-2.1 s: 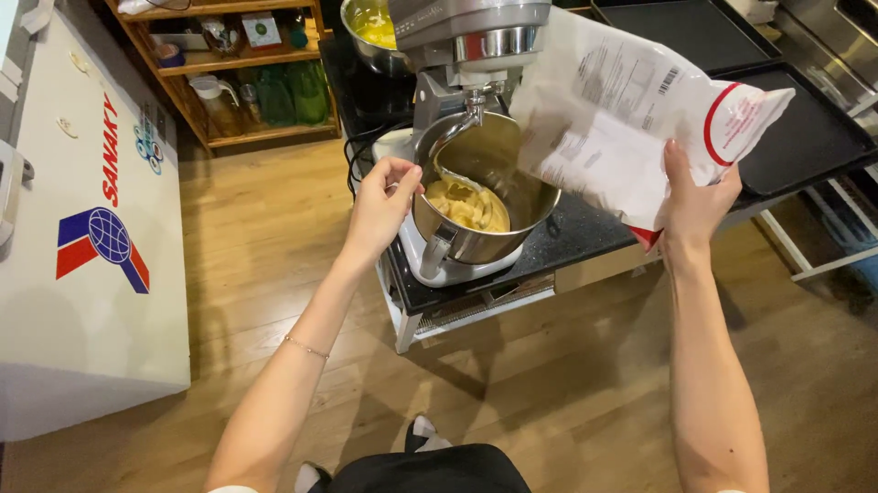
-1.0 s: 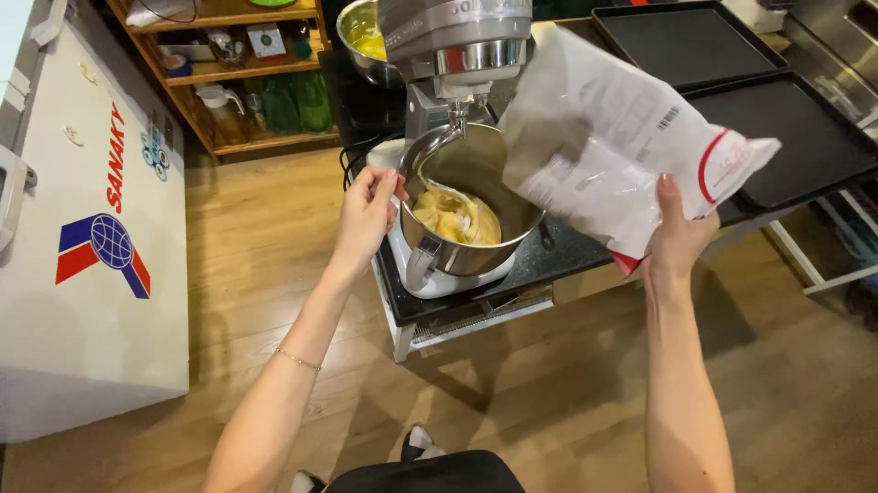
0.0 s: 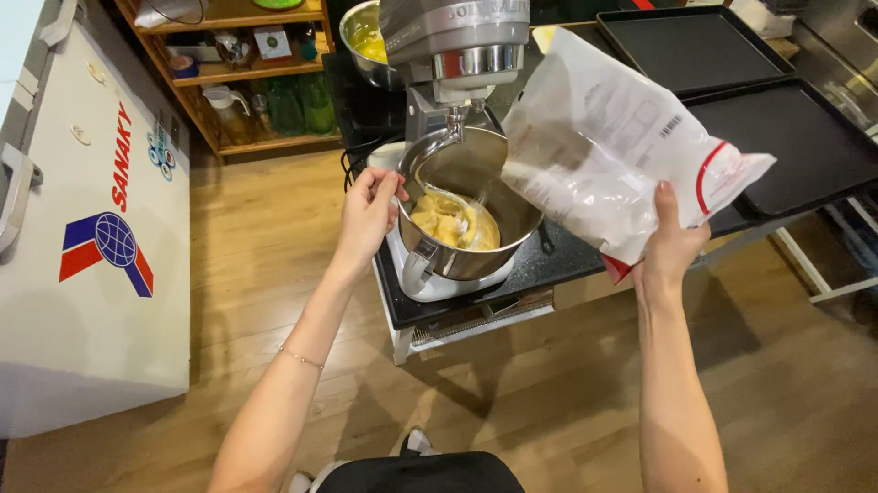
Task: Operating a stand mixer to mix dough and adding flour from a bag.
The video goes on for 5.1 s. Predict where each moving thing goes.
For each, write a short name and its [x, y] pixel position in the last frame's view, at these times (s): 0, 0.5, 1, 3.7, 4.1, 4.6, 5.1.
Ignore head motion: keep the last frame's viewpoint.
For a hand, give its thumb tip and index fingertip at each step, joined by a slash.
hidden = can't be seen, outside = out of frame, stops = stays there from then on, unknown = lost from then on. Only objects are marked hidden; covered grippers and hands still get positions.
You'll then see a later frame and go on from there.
white and red flour bag: [617, 153] [604, 278] [411, 357] hidden hidden hidden hidden
silver tilt-head stand mixer: [453, 44] [453, 44] [453, 44] hidden outside outside [484, 28]
left hand: [392, 175]/[400, 181] [361, 181]/[371, 188] [215, 200]/[250, 242] unknown
right hand: [662, 184]/[676, 170] [593, 317]/[576, 305] [412, 411]/[392, 395] [644, 291]/[627, 270] [707, 79]/[674, 81] [526, 79]/[519, 67] outside

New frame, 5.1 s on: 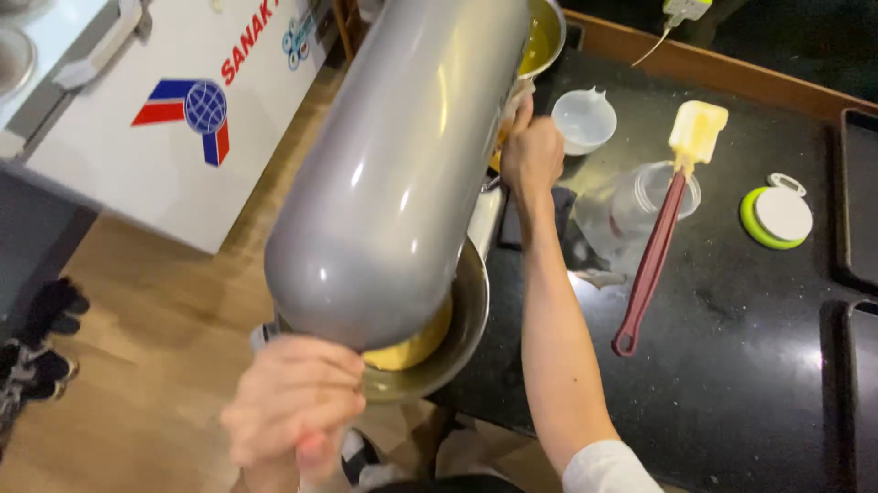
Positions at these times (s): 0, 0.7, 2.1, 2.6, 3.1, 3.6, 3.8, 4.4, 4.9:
silver tilt-head stand mixer: [401, 164] [386, 178] [383, 227] stops
left hand: [306, 446]/[356, 400] [318, 343]/[342, 344] [210, 305]/[230, 293] [278, 267]/[302, 289] [283, 272]/[294, 290] [281, 272]/[291, 288] [276, 273]/[288, 290] [268, 277]/[281, 289] [268, 277]/[282, 293]
right hand: [526, 96]/[515, 136] [457, 200]/[463, 189] [484, 201]/[469, 210] [496, 230]/[506, 224] [499, 233]/[507, 232] [495, 231]/[503, 228] [489, 226]/[502, 218] [465, 192]/[456, 186] [483, 191]/[475, 186]

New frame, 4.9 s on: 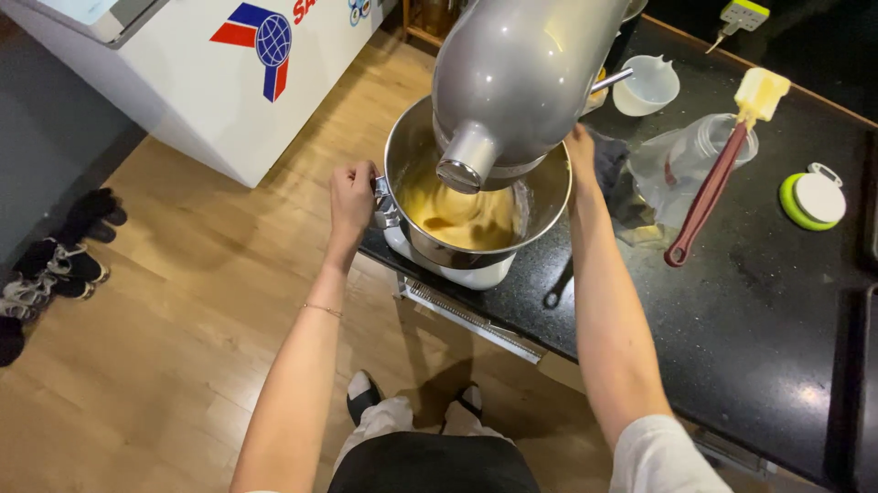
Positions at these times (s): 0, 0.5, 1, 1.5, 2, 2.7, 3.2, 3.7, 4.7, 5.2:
right hand: [563, 122]/[553, 119] [573, 136]/[575, 134] [575, 137]/[573, 136] [573, 137]/[582, 132] [571, 140]/[585, 135] [571, 136]/[592, 129] [570, 137]/[592, 127] [558, 132]/[591, 122] [566, 135]/[602, 121] [557, 135]/[587, 123]

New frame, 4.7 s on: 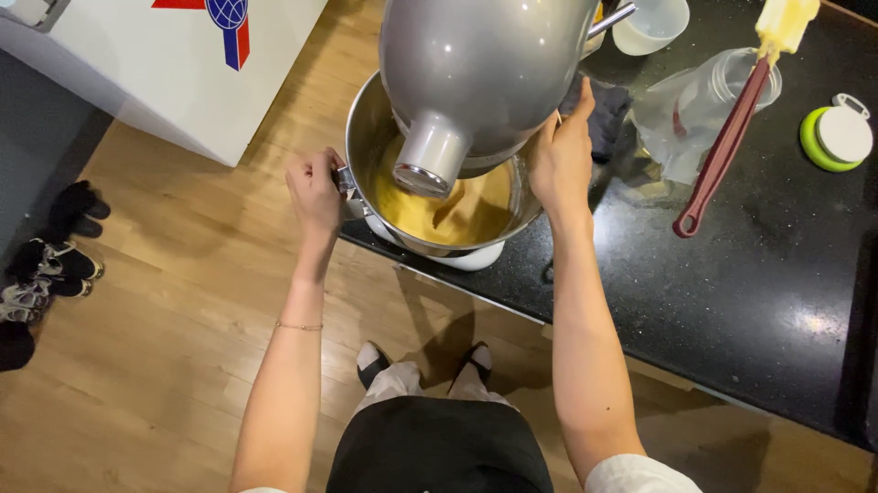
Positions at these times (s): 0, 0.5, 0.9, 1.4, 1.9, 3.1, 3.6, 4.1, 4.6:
left hand: [328, 150]/[342, 176] [340, 154]/[346, 178] [325, 157]/[342, 174] [328, 164]/[346, 190] [323, 161]/[342, 184] [327, 163]/[343, 190] stops
right hand: [552, 102]/[593, 79] [540, 104]/[576, 83] [558, 106]/[597, 74] [554, 112]/[594, 78] [525, 103]/[537, 88] [529, 115]/[569, 70] [523, 116]/[578, 66] [523, 123]/[586, 69] [527, 121]/[586, 74]

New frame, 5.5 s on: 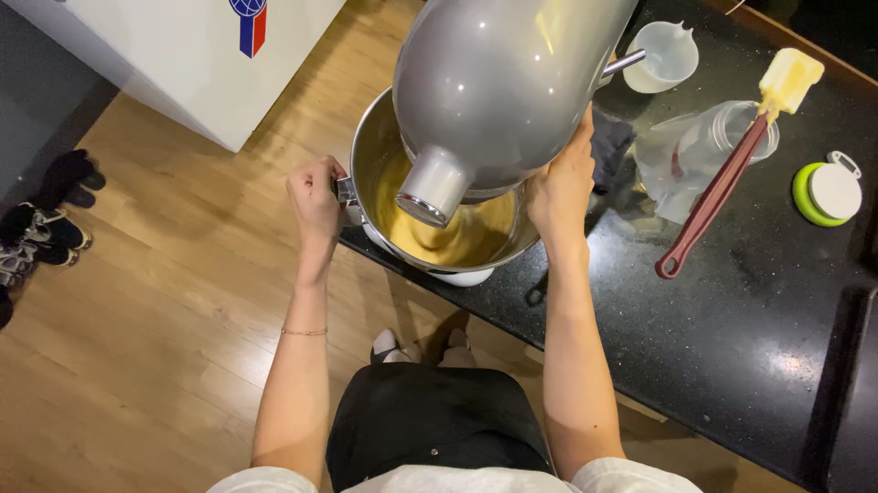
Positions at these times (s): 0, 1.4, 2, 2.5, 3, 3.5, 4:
right hand: [535, 133]/[590, 96] [536, 129]/[571, 104] [537, 127]/[574, 102] [532, 126]/[579, 98] [535, 128]/[580, 97] [545, 127]/[587, 100] [547, 131]/[590, 105]

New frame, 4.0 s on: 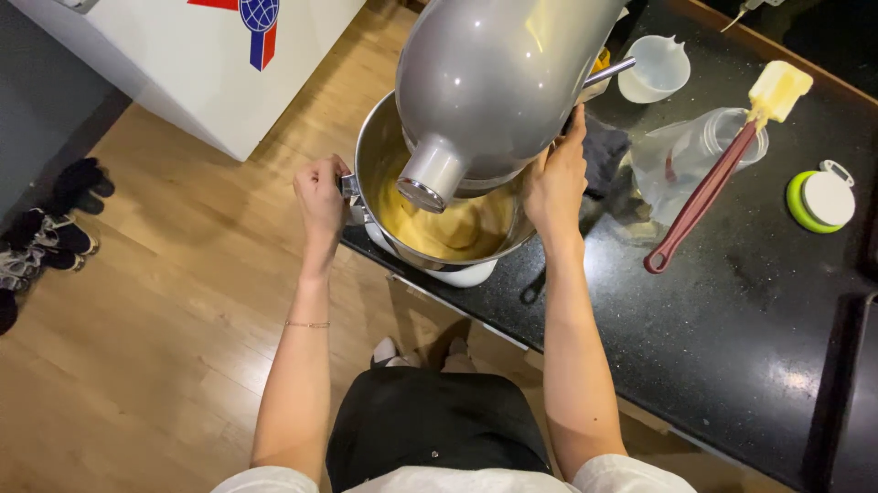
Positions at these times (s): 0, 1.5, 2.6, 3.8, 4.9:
left hand: [333, 160]/[345, 180] [332, 160]/[345, 181] [329, 159]/[344, 180] [417, 229]/[446, 228] [406, 200]/[435, 218]
right hand: [544, 130]/[585, 106] [538, 129]/[584, 104] [541, 129]/[584, 106] [533, 120]/[533, 131] [525, 113]/[536, 104]

